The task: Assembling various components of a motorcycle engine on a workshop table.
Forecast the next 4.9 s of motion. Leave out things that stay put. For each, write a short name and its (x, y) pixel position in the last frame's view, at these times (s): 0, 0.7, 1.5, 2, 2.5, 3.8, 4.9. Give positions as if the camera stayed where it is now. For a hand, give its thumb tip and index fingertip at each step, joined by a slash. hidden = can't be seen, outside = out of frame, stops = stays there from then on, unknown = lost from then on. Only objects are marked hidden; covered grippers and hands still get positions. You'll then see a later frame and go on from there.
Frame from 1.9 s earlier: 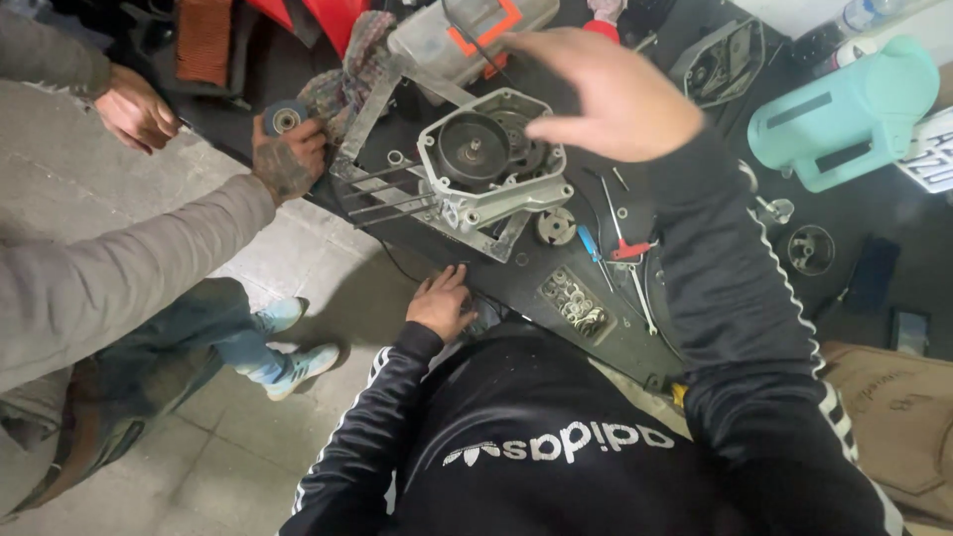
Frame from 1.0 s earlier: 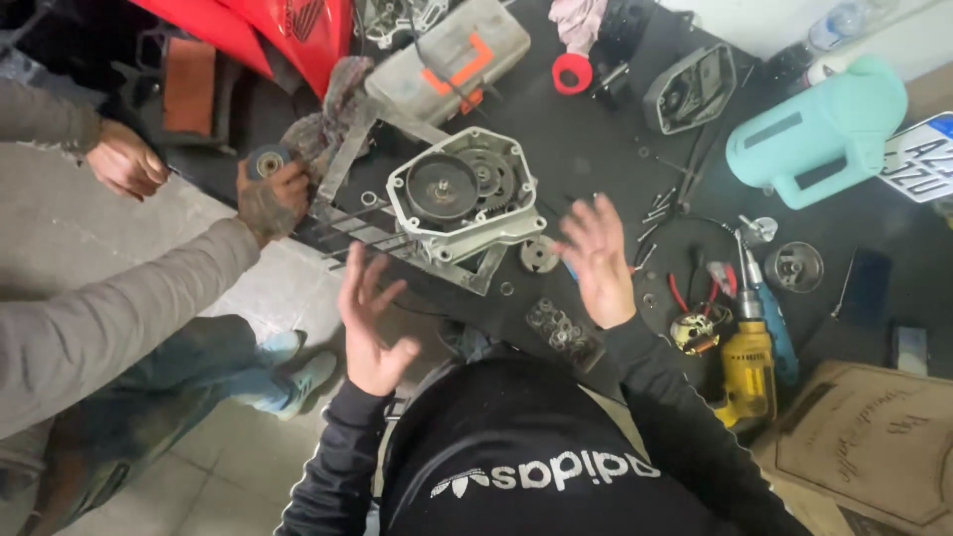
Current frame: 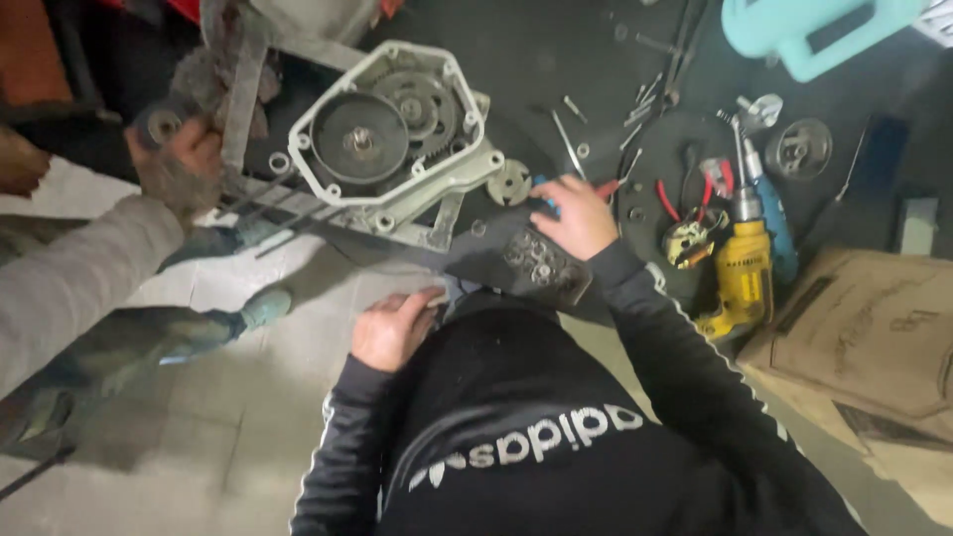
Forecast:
round metal centrifugal clutch hub: (509, 183) (513, 237) (397, 345) (393, 341) (399, 351) (386, 343) (378, 338)
left hand: (434, 315)/(436, 291) (463, 312)/(459, 279) (344, 338)/(402, 304) (347, 336)/(393, 302) (357, 349)/(397, 309) (342, 344)/(388, 303) (336, 341)/(375, 301)
right hand: (533, 220)/(535, 194) (510, 268)/(500, 210) (471, 241)/(469, 213) (534, 177)/(540, 162) (330, 168)/(340, 147) (496, 233)/(508, 219) (468, 137)/(468, 103)

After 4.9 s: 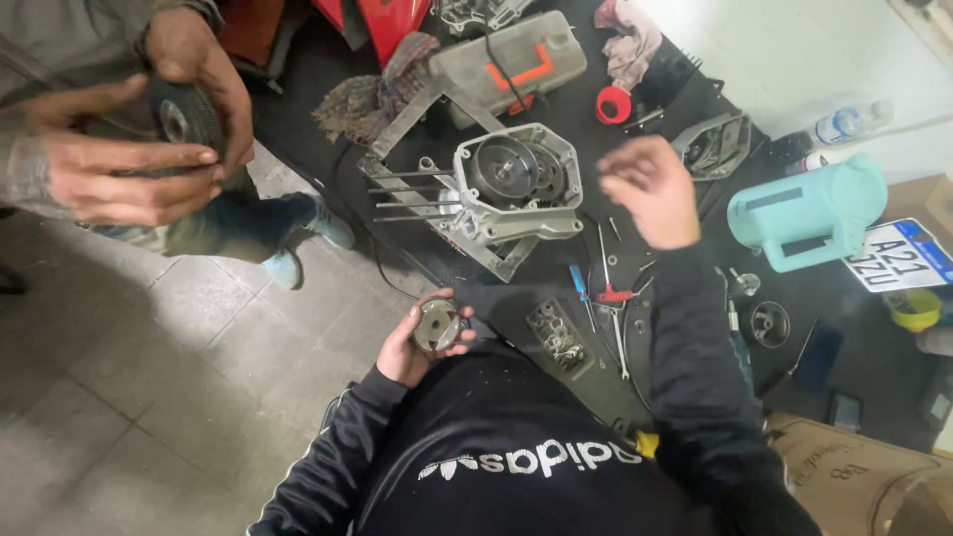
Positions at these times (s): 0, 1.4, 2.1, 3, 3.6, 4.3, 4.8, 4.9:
round metal centrifugal clutch hub: (436, 325) (453, 269) (531, 153) (520, 166) (503, 158) stops
left hand: (413, 306)/(449, 291) (411, 243)/(464, 220) (524, 176)/(552, 118) (503, 210)/(529, 132) (473, 194)/(477, 146) (489, 196)/(466, 151) (490, 192)/(471, 146) (490, 192)/(472, 145)
right hand: (604, 186)/(616, 164) (579, 318)/(582, 288) (613, 307)/(609, 291) (606, 297)/(603, 283) (541, 219)/(546, 183) (504, 199)/(526, 167) stops

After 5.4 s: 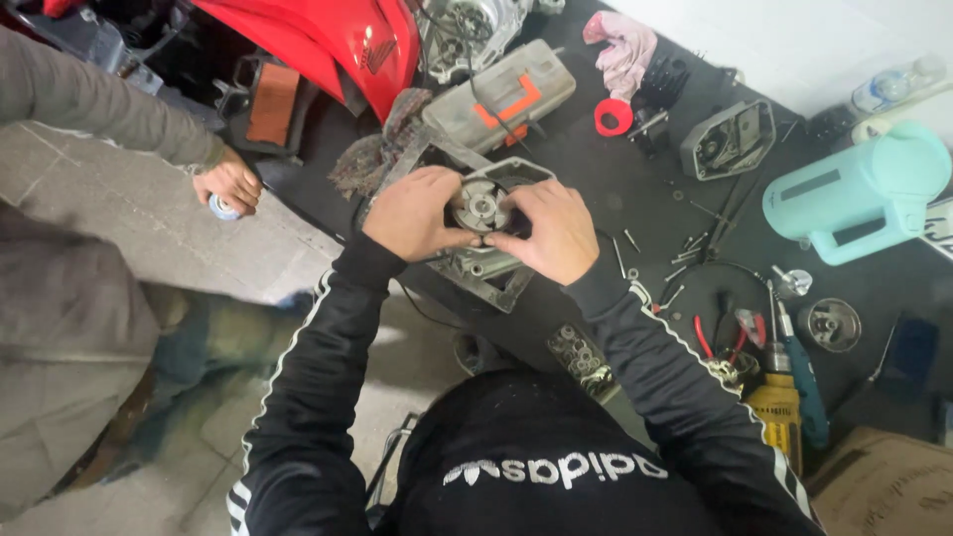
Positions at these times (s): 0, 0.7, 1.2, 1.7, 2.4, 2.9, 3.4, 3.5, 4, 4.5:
left hand: (475, 241)/(452, 198) (478, 244)/(463, 203) (479, 240)/(460, 209) (480, 235)/(463, 204) (481, 228)/(464, 196) (478, 223)/(464, 163) (466, 227)/(458, 182) (462, 229)/(456, 188) (437, 244)/(417, 152) (502, 363)/(502, 341)
right hand: (490, 245)/(507, 210) (491, 245)/(510, 206) (490, 242)/(510, 204) (496, 236)/(514, 203) (499, 229)/(515, 198) (489, 227)/(505, 183) (477, 223)/(487, 186) (474, 228)/(485, 190) (581, 245)/(578, 155) (621, 374)/(631, 350)

